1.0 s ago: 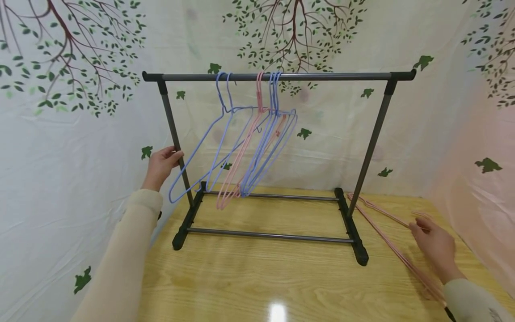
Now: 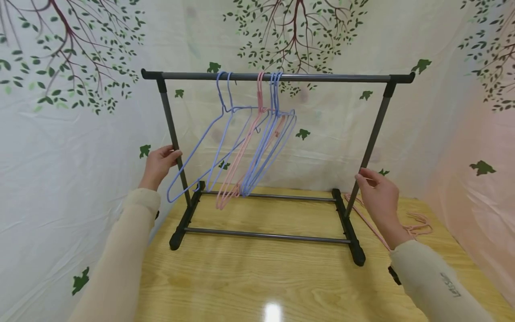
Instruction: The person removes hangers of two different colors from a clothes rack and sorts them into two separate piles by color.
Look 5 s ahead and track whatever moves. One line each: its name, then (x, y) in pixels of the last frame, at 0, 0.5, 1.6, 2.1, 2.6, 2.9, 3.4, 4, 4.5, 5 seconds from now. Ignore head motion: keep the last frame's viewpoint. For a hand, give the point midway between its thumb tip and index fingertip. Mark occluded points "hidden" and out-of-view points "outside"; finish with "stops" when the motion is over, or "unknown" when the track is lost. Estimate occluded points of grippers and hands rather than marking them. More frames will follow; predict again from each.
pink wire hanger: (246, 149) (246, 149) (246, 149) (241, 149) (239, 149) (244, 150) (268, 138) (280, 147) (281, 144) (281, 140)
right hand: (359, 171) (310, 147) (248, 135) (244, 142) (241, 143) (246, 144) (268, 146) (288, 145) (289, 143) (291, 142)

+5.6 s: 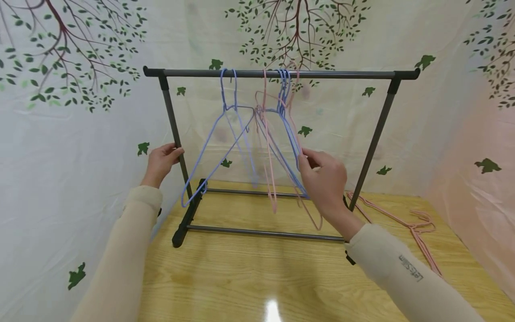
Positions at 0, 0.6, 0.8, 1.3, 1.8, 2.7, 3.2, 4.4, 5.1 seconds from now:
pink wire hanger: (288, 146) (294, 155) (297, 156) (307, 160) (327, 161) (417, 108) (467, 113) (402, 226) (405, 239)
right hand: (301, 152) (313, 171) (317, 179) (333, 192) (361, 202) (440, 170) (481, 166) (431, 247) (435, 253)

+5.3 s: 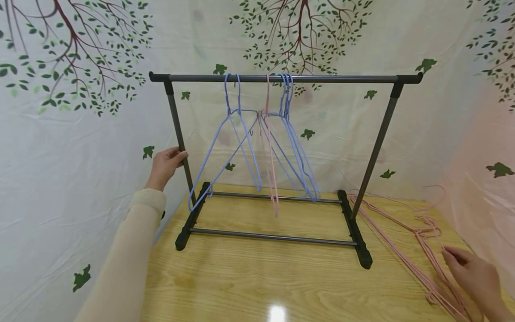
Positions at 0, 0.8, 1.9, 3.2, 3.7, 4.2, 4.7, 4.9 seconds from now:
pink wire hanger: (416, 244) (429, 234) stops
pink wire hanger: (270, 157) (270, 157) (270, 157) (270, 157) (273, 155) (276, 154) (278, 148) (279, 148)
right hand: (446, 251) (446, 248) (399, 181) (280, 129) (273, 139) (280, 141) (286, 138) (290, 143)

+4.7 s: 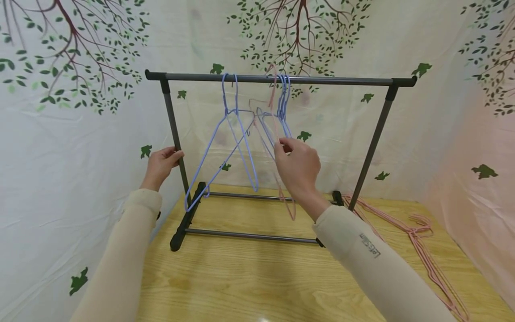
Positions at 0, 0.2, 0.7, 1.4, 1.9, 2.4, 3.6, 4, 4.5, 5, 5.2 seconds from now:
pink wire hanger: (272, 149) (273, 149) (282, 152) (298, 162) (322, 164) (371, 130) (471, 123) (462, 151) (424, 214) (406, 234) (406, 242)
right hand: (278, 140) (281, 145) (296, 162) (321, 187) (351, 193) (394, 172) (479, 163) (474, 179) (447, 219) (429, 244) (430, 247)

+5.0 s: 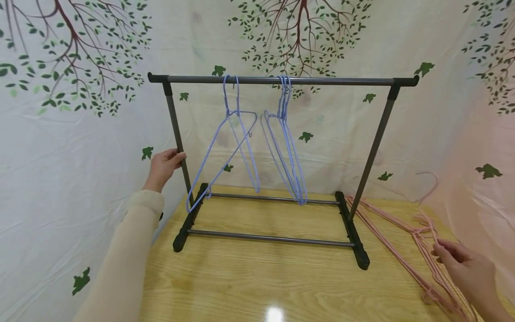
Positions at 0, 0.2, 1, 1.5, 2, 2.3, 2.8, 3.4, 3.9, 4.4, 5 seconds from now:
pink wire hanger: (410, 235) (411, 243) (380, 224) stops
left hand: (185, 151) (186, 151) (186, 151) (185, 151) (186, 151) (186, 151) (182, 151) (178, 138) (206, 139) (214, 148) (211, 149)

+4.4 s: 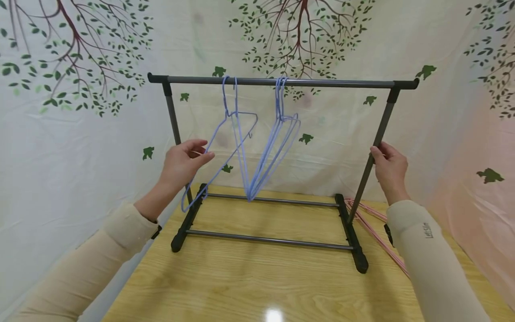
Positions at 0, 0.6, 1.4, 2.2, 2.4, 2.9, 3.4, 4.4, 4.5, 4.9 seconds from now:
blue wire hanger: (220, 149) (219, 149) (207, 144) (194, 144) (194, 143) (190, 144) (180, 148) (178, 160) (178, 162) (179, 173)
left hand: (212, 148) (210, 150) (196, 146) (181, 148) (180, 148) (176, 151) (169, 156) (168, 174) (168, 176) (168, 192)

